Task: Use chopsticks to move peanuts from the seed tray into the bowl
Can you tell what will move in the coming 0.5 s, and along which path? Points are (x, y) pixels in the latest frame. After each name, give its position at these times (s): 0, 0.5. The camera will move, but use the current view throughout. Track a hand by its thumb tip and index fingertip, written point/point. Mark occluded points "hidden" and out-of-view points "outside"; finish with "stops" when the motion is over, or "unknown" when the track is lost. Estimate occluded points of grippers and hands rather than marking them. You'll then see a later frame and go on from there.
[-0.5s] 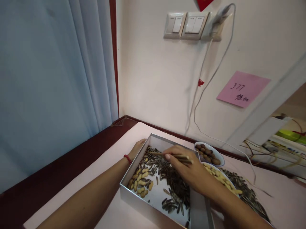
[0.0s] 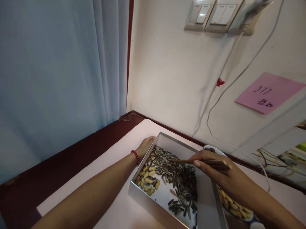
pair of wooden chopsticks: (201, 163) (210, 178)
right hand: (192, 160)/(187, 162) (201, 174)/(197, 181)

